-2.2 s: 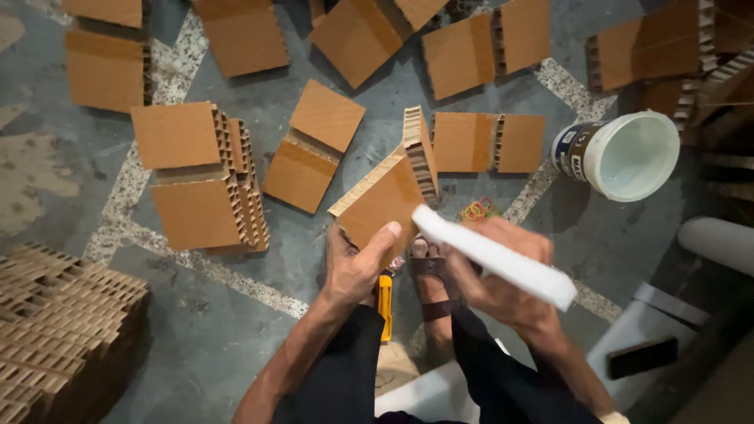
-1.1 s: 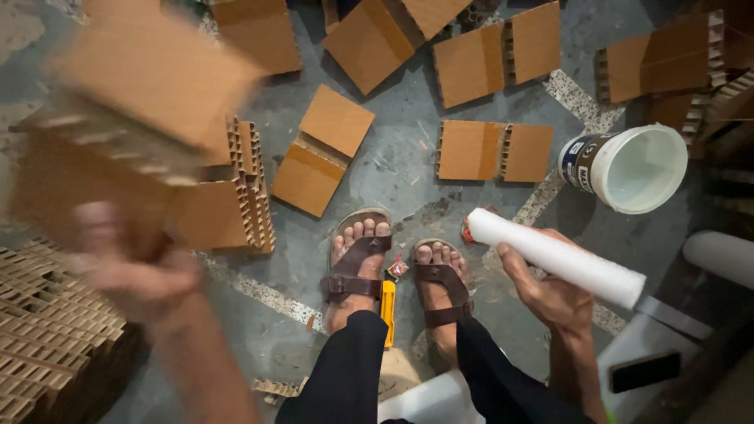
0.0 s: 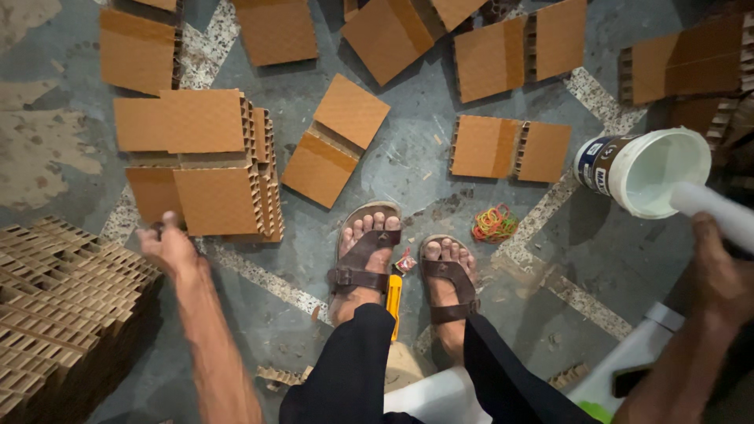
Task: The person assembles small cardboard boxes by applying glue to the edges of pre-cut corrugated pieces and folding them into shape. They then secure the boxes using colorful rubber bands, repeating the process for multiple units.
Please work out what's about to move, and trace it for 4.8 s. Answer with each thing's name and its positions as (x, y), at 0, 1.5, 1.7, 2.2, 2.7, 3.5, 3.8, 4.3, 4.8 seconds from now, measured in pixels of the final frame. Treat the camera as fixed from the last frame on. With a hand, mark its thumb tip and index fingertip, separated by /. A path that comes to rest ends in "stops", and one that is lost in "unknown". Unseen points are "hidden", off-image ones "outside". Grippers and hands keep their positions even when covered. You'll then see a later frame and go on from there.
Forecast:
white foam glue applicator: (728, 220) (722, 217) (655, 243) (554, 253) (551, 251) (553, 293) (531, 283) (526, 235) (585, 268)
hinged honeycomb cardboard piece: (213, 160) (365, 161) (405, 158) (436, 194) (431, 202) (432, 184) (431, 192) (426, 210) (431, 201)
left hand: (169, 213)/(144, 211) (321, 200)/(310, 172) (362, 203)/(361, 176) (401, 246)/(405, 217) (395, 254)/(401, 224) (411, 223)/(416, 201) (425, 228)/(429, 208) (427, 236)/(419, 214) (424, 231)/(426, 215)
right hand: (700, 236)/(716, 234) (712, 228)/(705, 227) (633, 240)/(622, 236) (494, 226)/(509, 211) (496, 234)/(509, 215) (504, 268)/(517, 252) (484, 248)/(497, 234) (472, 208)/(485, 193) (502, 246)/(510, 233)

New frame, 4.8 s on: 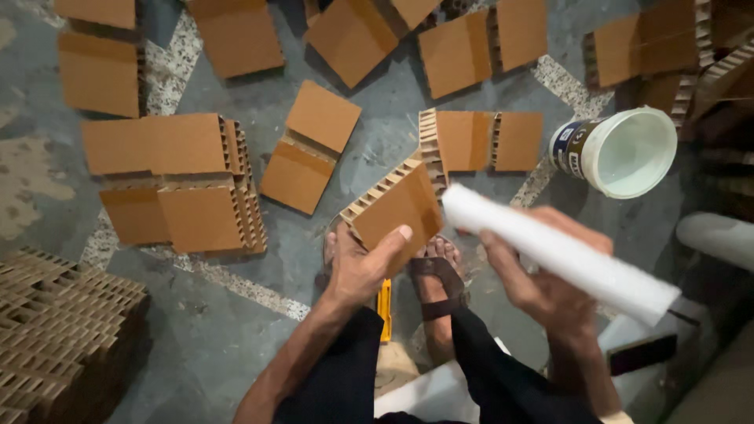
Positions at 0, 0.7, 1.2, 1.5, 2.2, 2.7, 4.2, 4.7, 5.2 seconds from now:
white foam glue applicator: (560, 253) (567, 277) (606, 270) (649, 276) (649, 231) (669, 268) (603, 222) stops
hinged honeycomb cardboard piece: (408, 198) (434, 166) (654, 50) stops
hinged honeycomb cardboard piece: (488, 141) (488, 141) (488, 141) (488, 141) (488, 141) (488, 141) (488, 141) (485, 143) (472, 143)
left hand: (404, 229)/(405, 213) (430, 197)/(431, 177) (494, 138)/(472, 110) (398, 212)/(399, 191) (367, 233)/(368, 215) (362, 233)/(363, 213) (409, 216)/(409, 188) (432, 165)/(447, 128) (434, 182)/(450, 132)
right hand: (478, 238)/(485, 225) (511, 262)/(524, 249) (557, 257)/(579, 247) (597, 258)/(624, 250) (652, 221)/(668, 205) (658, 255)/(674, 238) (542, 221)/(557, 205) (509, 163)/(549, 139) (503, 151)/(514, 133)

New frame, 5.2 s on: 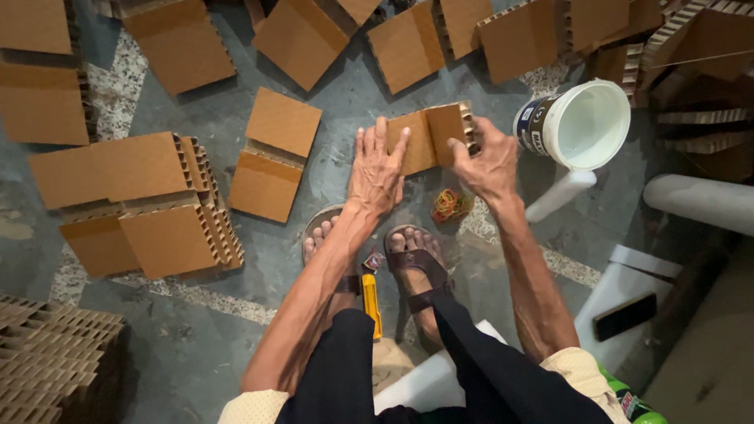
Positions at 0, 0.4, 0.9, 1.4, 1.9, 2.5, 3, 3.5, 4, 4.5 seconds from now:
hinged honeycomb cardboard piece: (426, 137) (420, 138) (402, 149) stops
thin yellowish rubber band: hidden hidden hidden hidden hidden hidden hidden (466, 199) (439, 212) (411, 208)
left hand: (397, 179)/(405, 129) (396, 181)/(403, 127) (422, 184)/(377, 136) (417, 177)/(370, 142) (417, 177)/(371, 143) (416, 179)/(371, 144) (415, 179)/(370, 144) (415, 178)/(369, 144) (412, 183)/(369, 137) (376, 214)/(386, 208)
right hand: (457, 141)/(465, 122) (439, 145)/(448, 121) (407, 180)/(422, 159) (488, 200)/(489, 192) (470, 204)/(466, 196) (475, 204)/(479, 186) (470, 205)/(469, 199) (474, 208)/(475, 200) (444, 212)/(442, 209) (476, 220)/(476, 213)

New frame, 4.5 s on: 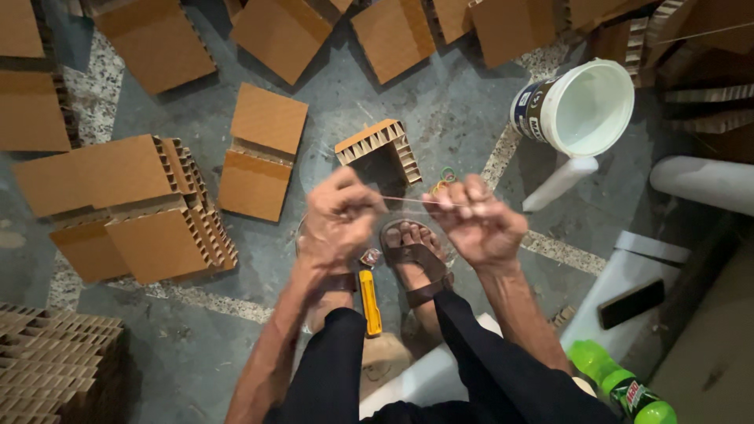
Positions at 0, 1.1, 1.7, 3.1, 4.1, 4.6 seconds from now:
hinged honeycomb cardboard piece: (386, 140) (398, 167) (390, 174) hidden hidden hidden
hinged honeycomb cardboard piece: (263, 152) (263, 152) (263, 152) (306, 159) (354, 163) (352, 165)
left hand: (370, 207)/(379, 200) (384, 182)/(365, 182) (379, 195)/(372, 190) (275, 201)/(266, 180) (368, 175)/(337, 153) (364, 175)/(335, 154)
right hand: (473, 211)/(472, 204) (406, 194)/(408, 174) (400, 186)/(403, 178) (369, 173)/(340, 128) (384, 167)/(364, 150) (382, 170)/(365, 154)

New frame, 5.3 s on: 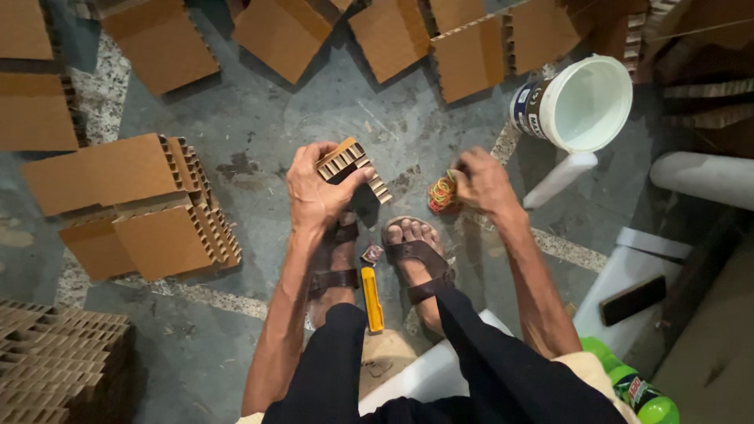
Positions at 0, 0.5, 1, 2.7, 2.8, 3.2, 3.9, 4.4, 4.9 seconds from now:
hinged honeycomb cardboard piece: (508, 45) (508, 45) (508, 45) (508, 45) (508, 45) (507, 38) (378, 183) (362, 163) (364, 163)
hinged honeycomb cardboard piece: (352, 159) (345, 163) (345, 163) (445, 102) outside hidden hidden hidden hidden
green rubber band: hidden (386, 219) (352, 221) hidden hidden hidden hidden hidden hidden
left hand: (367, 171)/(335, 148) (402, 229)/(389, 201) (291, 209)/(302, 153) (379, 223)/(337, 178) (367, 215)/(337, 180) (366, 218)/(350, 191) (338, 211)/(355, 172) (341, 177)/(337, 160) (338, 175)/(335, 158)
right hand: (456, 169)/(459, 164) (410, 222)/(406, 213) (406, 214)/(391, 168) (482, 94)/(484, 96) (636, 4)/(599, 3) (473, 89)/(443, 18) (431, 175)/(411, 132) (387, 196)/(394, 167) (386, 199)/(385, 161)

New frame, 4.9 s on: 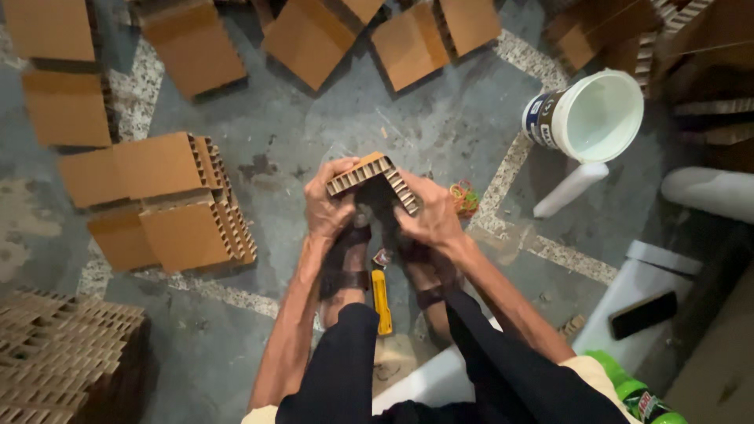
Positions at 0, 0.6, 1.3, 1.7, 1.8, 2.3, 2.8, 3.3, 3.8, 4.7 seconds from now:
red rubber band: hidden hidden hidden hidden hidden hidden hidden (437, 204) (413, 211) (395, 193)
left hand: (354, 182)/(351, 165) (359, 170)/(363, 149) (377, 172)/(368, 146) (397, 175)/(367, 146) (396, 176)/(367, 147) (395, 177)/(367, 147) (396, 178)/(368, 148) (394, 179)/(363, 131) (389, 219)/(400, 208) (364, 179)/(345, 181)
right hand: (399, 207)/(399, 170) (392, 192)/(400, 149) (386, 193)/(396, 149) (403, 192)/(394, 149) (405, 181)/(390, 150) (471, 165)/(474, 161) (467, 184)/(475, 178) (443, 192)/(443, 190) (433, 209)/(434, 205) (413, 205)/(409, 172)

